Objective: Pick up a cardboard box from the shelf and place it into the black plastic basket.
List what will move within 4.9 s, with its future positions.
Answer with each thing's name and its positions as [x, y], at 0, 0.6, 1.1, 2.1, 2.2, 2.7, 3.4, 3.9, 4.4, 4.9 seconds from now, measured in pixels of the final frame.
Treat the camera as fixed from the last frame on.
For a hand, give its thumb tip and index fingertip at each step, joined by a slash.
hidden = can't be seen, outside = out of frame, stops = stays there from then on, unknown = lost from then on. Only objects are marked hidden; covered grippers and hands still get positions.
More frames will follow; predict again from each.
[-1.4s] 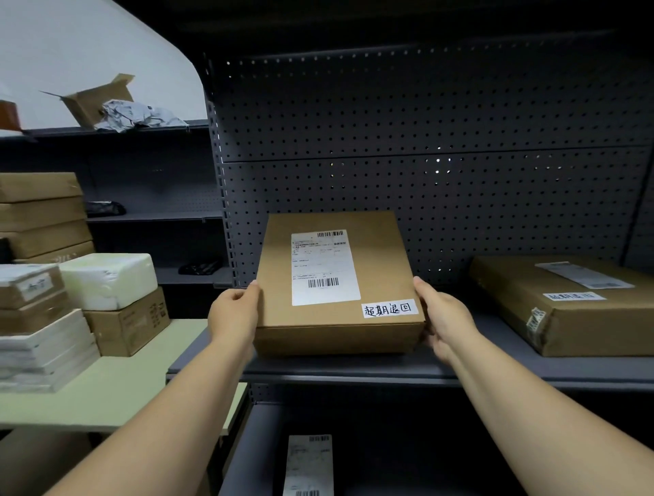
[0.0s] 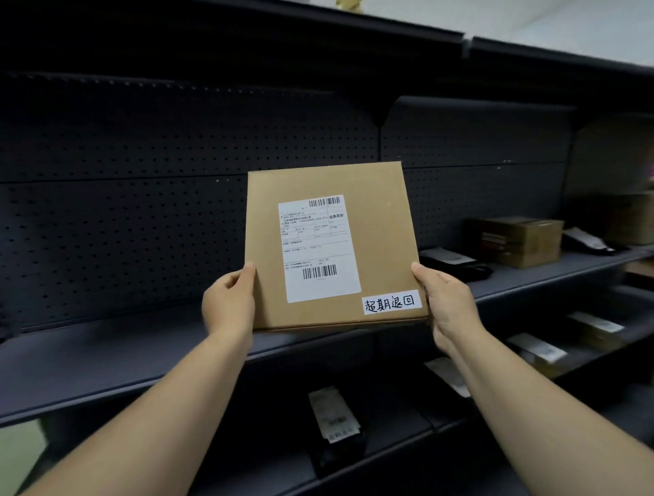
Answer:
flat cardboard box with large shipping label: [332, 248] [621, 259] outside outside outside outside outside outside outside outside
left hand: [244, 261]/[254, 272] [507, 259]/[513, 270] [648, 273]/[652, 285] outside outside outside outside outside outside outside
right hand: [408, 265]/[402, 272] outside outside outside outside outside outside outside outside outside

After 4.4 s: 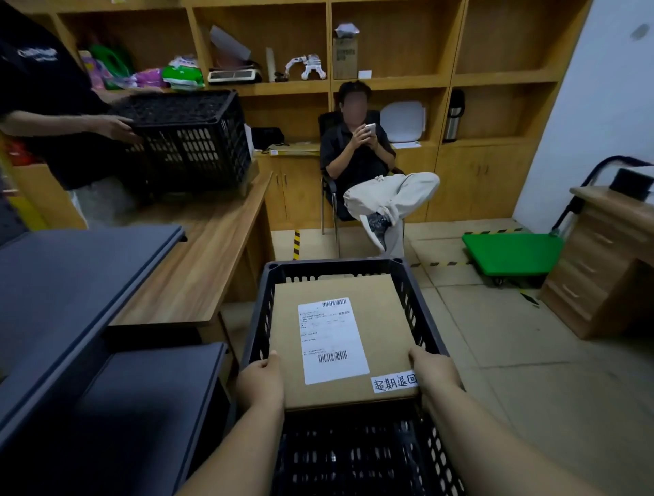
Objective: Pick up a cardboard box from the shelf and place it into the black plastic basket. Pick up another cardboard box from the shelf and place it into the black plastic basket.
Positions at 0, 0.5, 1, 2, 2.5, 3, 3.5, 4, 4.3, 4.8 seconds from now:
flat cardboard box with large shipping label: [342, 341] [342, 343] [342, 353] [341, 362] [340, 359] [347, 371] stops
left hand: [269, 351]/[280, 366] [281, 354]/[290, 366] [289, 365]/[298, 372] [292, 374]/[296, 377] [295, 359]/[285, 359] [309, 319]/[304, 328] [304, 327]/[294, 339] outside outside unknown
right hand: [417, 354]/[416, 371] [404, 358]/[403, 369] [400, 365]/[392, 376] [395, 374]/[385, 383] [384, 352]/[391, 351] [377, 332]/[376, 332] [377, 334]/[376, 336] [378, 456]/[370, 442] outside unknown

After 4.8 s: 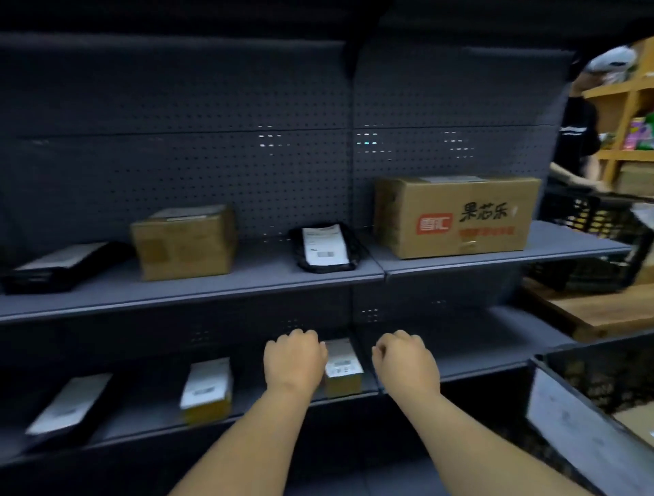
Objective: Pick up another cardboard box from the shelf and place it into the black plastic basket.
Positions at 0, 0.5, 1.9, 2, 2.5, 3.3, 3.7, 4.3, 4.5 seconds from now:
left hand: [321, 336]/[308, 346] [23, 403]/[12, 418] outside outside outside outside outside outside outside
right hand: [375, 338]/[378, 342] [119, 383]/[133, 384] outside outside outside outside outside outside outside

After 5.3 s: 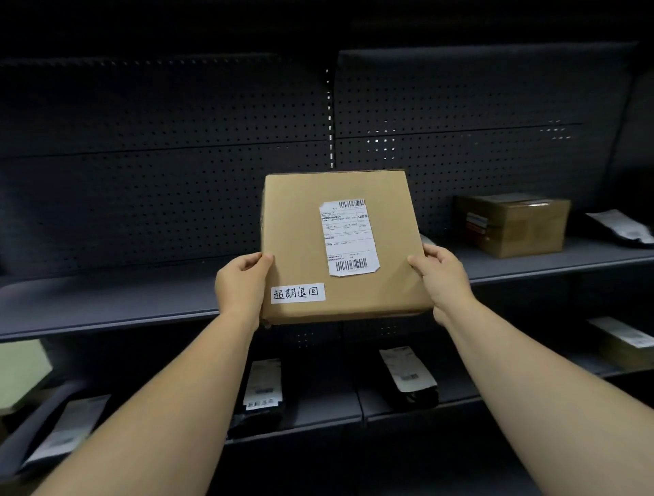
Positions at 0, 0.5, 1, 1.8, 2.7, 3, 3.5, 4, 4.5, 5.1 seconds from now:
taped cardboard box with narrow shipping label: [343, 245] [459, 231] [572, 238] outside outside outside outside outside outside outside
left hand: [266, 250]/[268, 252] [383, 227]/[383, 229] [483, 222]/[482, 224] outside outside outside outside outside outside outside
right hand: [411, 253]/[414, 242] [537, 247]/[544, 237] outside outside outside outside outside outside outside outside

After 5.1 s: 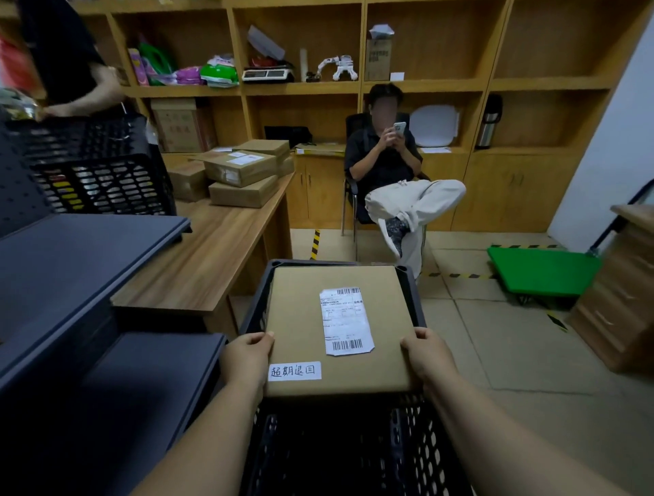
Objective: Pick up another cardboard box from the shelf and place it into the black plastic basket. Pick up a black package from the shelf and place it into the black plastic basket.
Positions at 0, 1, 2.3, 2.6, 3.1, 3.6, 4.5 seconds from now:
taped cardboard box with narrow shipping label: [339, 329] [335, 340] [334, 346] [334, 346] [334, 346] [334, 346] hidden
left hand: [268, 329]/[269, 334] [281, 339]/[281, 343] [283, 314]/[284, 317] [281, 292]/[277, 301] [190, 395]/[183, 424] unknown
right hand: [407, 338]/[401, 334] [389, 349]/[389, 344] [372, 320]/[375, 309] [359, 302]/[355, 300] [305, 364]/[304, 364] unknown

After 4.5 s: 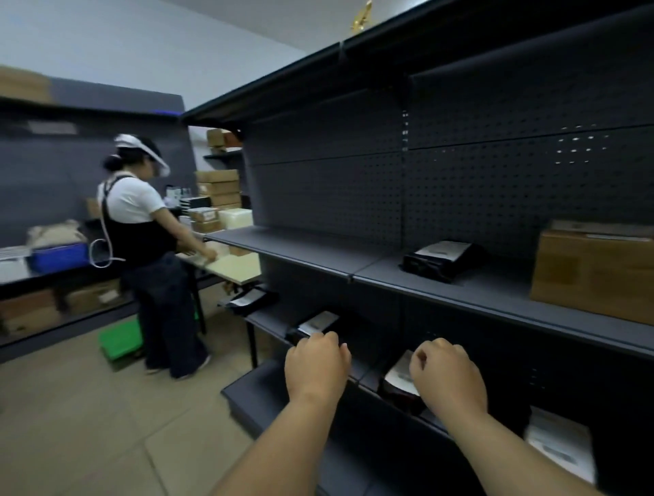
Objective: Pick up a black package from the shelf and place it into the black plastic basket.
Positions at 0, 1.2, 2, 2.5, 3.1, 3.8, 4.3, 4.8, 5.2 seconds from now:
black plastic package with white label: [441, 260] [441, 260] [439, 262] [436, 255] [429, 232] [426, 251] [425, 259] stops
left hand: [343, 336]/[334, 346] [383, 249]/[377, 258] [420, 240]/[420, 248] [422, 236]/[422, 245] [410, 227]/[413, 225] [412, 235]/[411, 239] [413, 245]/[408, 249] [411, 240]/[406, 250] [437, 212]/[433, 221]
right hand: [416, 347]/[413, 354] [431, 252]/[429, 261] [464, 251]/[458, 257] [457, 245]/[452, 249] [452, 234]/[460, 230] [450, 248]/[447, 249] [448, 257]/[446, 260] [456, 242]/[459, 251] [479, 209]/[487, 210]

